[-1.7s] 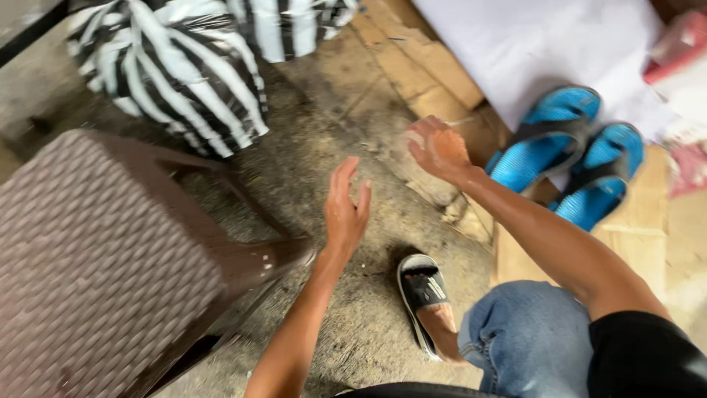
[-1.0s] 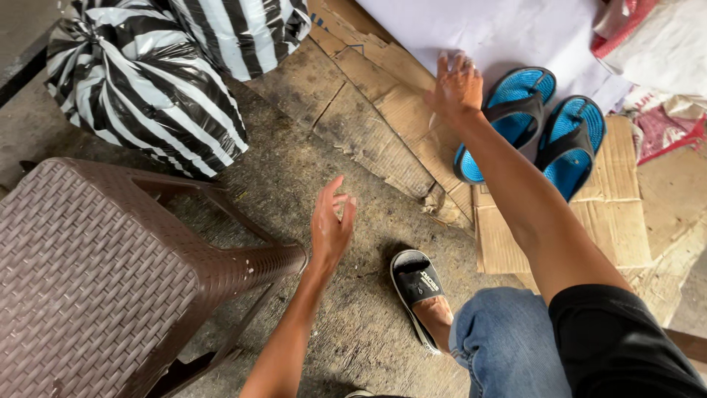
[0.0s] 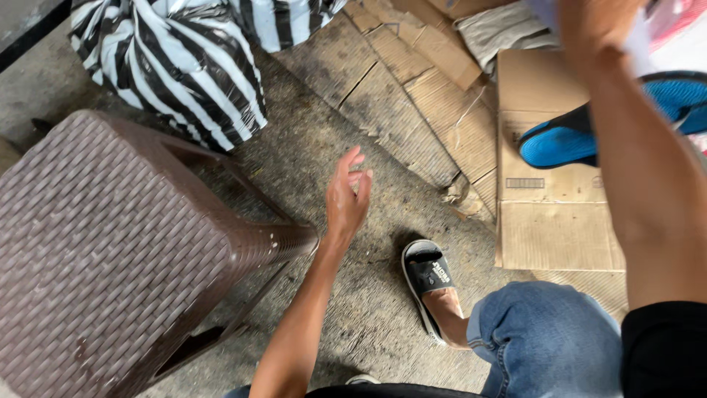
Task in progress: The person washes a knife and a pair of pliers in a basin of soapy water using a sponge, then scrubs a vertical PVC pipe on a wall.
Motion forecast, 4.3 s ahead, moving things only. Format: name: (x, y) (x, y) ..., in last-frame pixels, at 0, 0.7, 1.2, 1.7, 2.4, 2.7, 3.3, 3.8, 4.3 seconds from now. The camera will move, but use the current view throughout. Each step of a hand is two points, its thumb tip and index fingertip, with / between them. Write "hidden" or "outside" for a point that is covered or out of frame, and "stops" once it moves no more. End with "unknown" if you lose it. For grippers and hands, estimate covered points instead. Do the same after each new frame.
blue and black flip-flop: (594, 116) (608, 138) (608, 138) hidden hidden hidden hidden hidden hidden
blue and black flip-flop: (669, 156) outside outside hidden hidden hidden hidden hidden hidden
left hand: (369, 173)/(356, 148) (377, 158)/(365, 134) (273, 287)/(246, 259) unknown

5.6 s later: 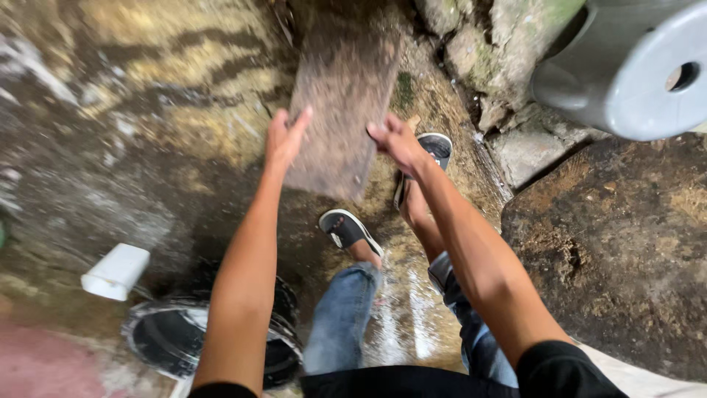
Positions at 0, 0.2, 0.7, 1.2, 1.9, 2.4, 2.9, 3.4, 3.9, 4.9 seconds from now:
low wooden stool: (340, 111) (386, 152) (649, 181) hidden hidden hidden hidden hidden hidden hidden
round gray plastic stool: (652, 75) (652, 75) (693, 60) outside hidden hidden hidden hidden hidden hidden
left hand: (312, 113)/(291, 116) (354, 160)/(346, 152) (590, 211)/(516, 160) unknown
right hand: (371, 128)/(372, 121) (420, 168)/(416, 156) (686, 63)/(656, 70) outside unknown

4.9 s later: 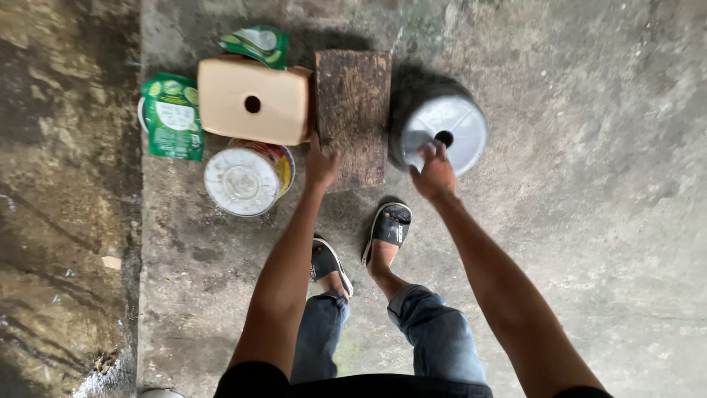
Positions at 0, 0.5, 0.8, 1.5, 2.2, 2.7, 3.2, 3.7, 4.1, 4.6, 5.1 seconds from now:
left hand: (337, 149)/(314, 135) (313, 314)/(322, 317) (315, 333)/(338, 337) (315, 331)/(325, 338) (281, 392)/outside (182, 369)/(194, 355) (207, 379)/(216, 365) outside/(172, 380) outside outside outside
right hand: (411, 168)/(420, 150) (342, 303)/(345, 302) (374, 316)/(368, 311) (381, 359)/(371, 357) outside/(348, 397) (305, 342)/(311, 318) (243, 334)/(262, 317) (128, 389)/(155, 376) outside outside outside

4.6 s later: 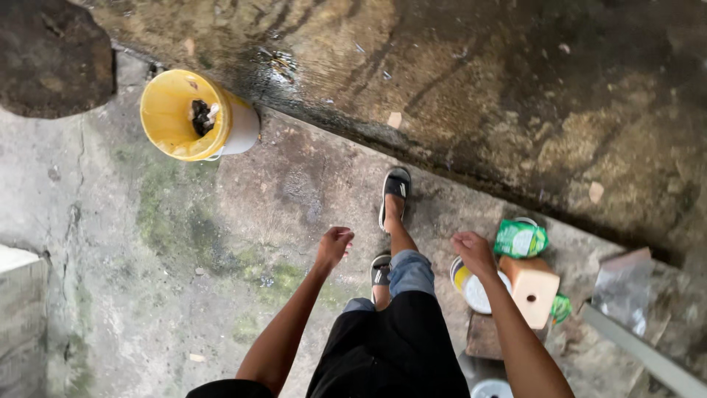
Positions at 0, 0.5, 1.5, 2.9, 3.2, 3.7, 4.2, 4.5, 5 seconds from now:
knife with wooden handle: hidden hidden (256, 45) outside outside outside outside outside outside
yellow and black pliers: (276, 75) (276, 75) (276, 75) outside outside outside outside outside outside
left hand: (352, 234)/(349, 231) (320, 175)/(321, 178) (283, 87)/(288, 92) outside outside outside outside outside outside
right hand: (448, 237)/(451, 233) (406, 153)/(411, 152) (291, 74)/(301, 67) outside outside outside outside outside outside

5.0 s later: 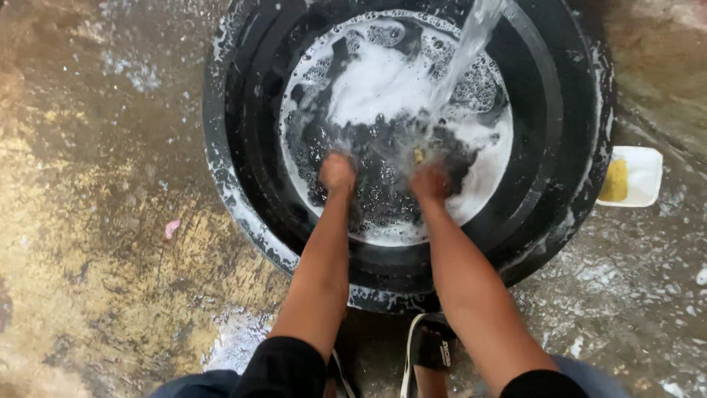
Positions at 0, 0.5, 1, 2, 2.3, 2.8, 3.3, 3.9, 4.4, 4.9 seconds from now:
knife with wooden handle: (351, 170) (352, 157) (261, 195) outside outside outside outside outside stops
yellow and black pliers: (420, 155) (406, 166) (312, 203) outside outside outside outside outside stops
left hand: (347, 157)/(341, 162) (354, 156)/(360, 155) (258, 199)/(280, 200) outside outside outside outside outside outside outside
right hand: (407, 172)/(418, 167) (390, 174)/(393, 177) (268, 265)/(273, 250) outside outside outside outside outside outside outside

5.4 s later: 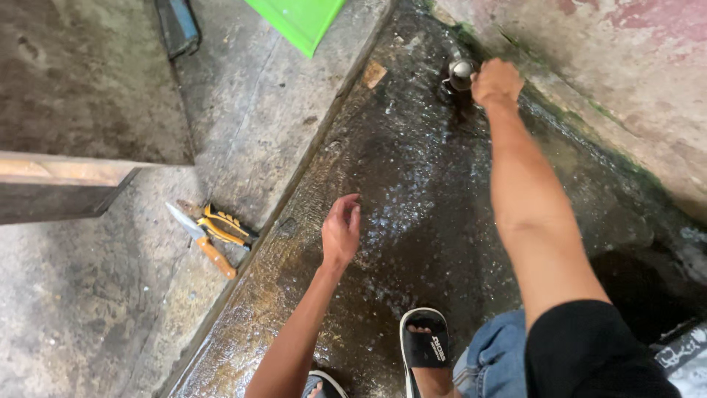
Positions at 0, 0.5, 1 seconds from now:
bunch of metal spoons: (465, 75) (347, 107) (205, 185)
left hand: (356, 208)/(354, 196) (308, 209)/(303, 199) (236, 228)/(226, 219)
right hand: (471, 77)/(482, 76) (360, 101)/(366, 92) (220, 173)/(218, 166)

